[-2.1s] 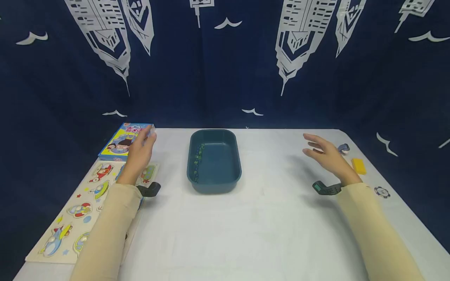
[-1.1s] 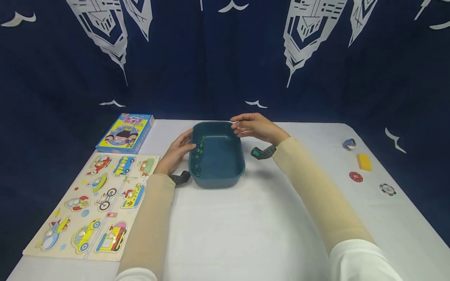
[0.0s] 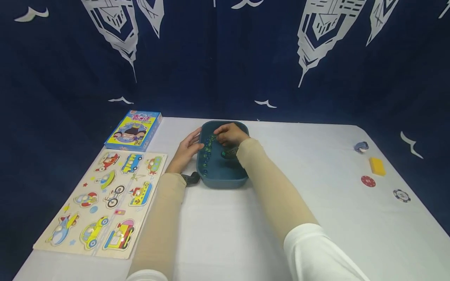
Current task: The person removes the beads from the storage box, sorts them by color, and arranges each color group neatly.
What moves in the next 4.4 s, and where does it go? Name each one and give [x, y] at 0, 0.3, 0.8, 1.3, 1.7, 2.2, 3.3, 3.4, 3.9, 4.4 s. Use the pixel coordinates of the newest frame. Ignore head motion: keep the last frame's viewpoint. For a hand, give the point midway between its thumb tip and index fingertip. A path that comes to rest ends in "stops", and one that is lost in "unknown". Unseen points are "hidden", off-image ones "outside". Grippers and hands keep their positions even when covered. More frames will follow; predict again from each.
green glass bead: hidden hidden [213, 140] [214, 132] [232, 121] [262, 131] [263, 147] stops
right hand: [221, 137] [218, 139] [219, 139] [218, 132] [237, 122] [266, 133] [271, 141] [270, 138] [241, 127] [223, 129]

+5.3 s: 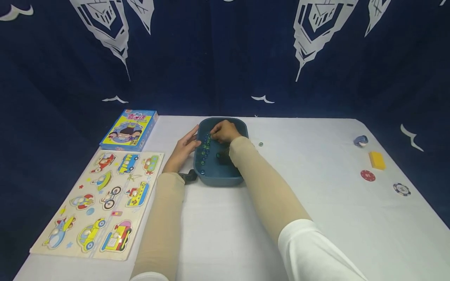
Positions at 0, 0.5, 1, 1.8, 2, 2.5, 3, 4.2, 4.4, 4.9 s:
green glass bead: [212, 136] [213, 126] [249, 120] [266, 142] stops
right hand: [217, 137] [217, 125] [253, 123] [272, 142] [272, 143] [273, 139] [255, 131] [215, 139] [215, 140] [214, 134]

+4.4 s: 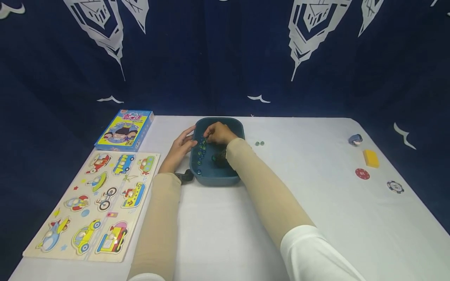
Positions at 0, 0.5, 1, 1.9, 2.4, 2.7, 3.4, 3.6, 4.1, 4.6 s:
green glass bead: [205, 139] [206, 133] [237, 125] [268, 141] stops
right hand: [212, 140] [211, 134] [242, 126] [274, 142] [272, 143] [270, 134] [222, 128] [216, 131] [210, 133] [210, 137]

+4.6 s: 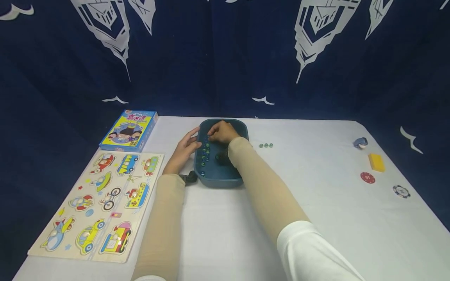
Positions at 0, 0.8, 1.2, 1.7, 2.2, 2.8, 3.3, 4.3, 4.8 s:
blue glass bead: [209, 140] [239, 121] [262, 139] [263, 149] stops
blue glass bead: hidden hidden hidden hidden hidden hidden hidden [209, 136] [241, 127]
right hand: [214, 138] [243, 124] [266, 141] [269, 151] [267, 150] [229, 135] [216, 135] [213, 135] [246, 130]

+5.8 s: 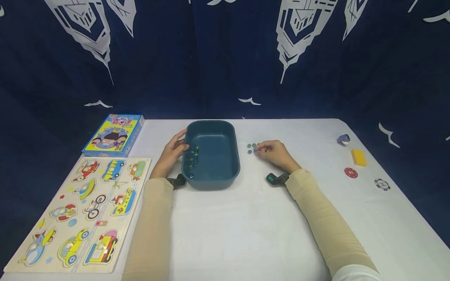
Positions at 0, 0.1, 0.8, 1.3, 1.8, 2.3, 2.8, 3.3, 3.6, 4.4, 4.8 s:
green glass bead: hidden hidden hidden hidden [198, 147] [197, 148] [200, 135] [243, 137] [260, 140] [263, 145] [263, 144]
right hand: [261, 151] [262, 152] [234, 132] [207, 138] [203, 145] [202, 147] [206, 136] [248, 137] [264, 142] [270, 148] [270, 145]

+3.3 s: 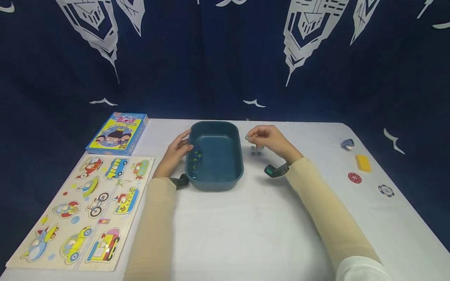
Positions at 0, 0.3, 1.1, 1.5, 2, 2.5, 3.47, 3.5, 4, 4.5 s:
green glass bead: [247, 138] [264, 142] [267, 147] [267, 146] [266, 147] [266, 147] [266, 147] [266, 147] hidden hidden
blue glass bead: hidden hidden hidden hidden hidden hidden [198, 147] [199, 146] [225, 129] [260, 143]
right hand: [253, 139] [268, 144] [274, 150] [273, 148] [270, 137] [220, 135] [204, 145] [204, 144] [230, 131] [264, 144]

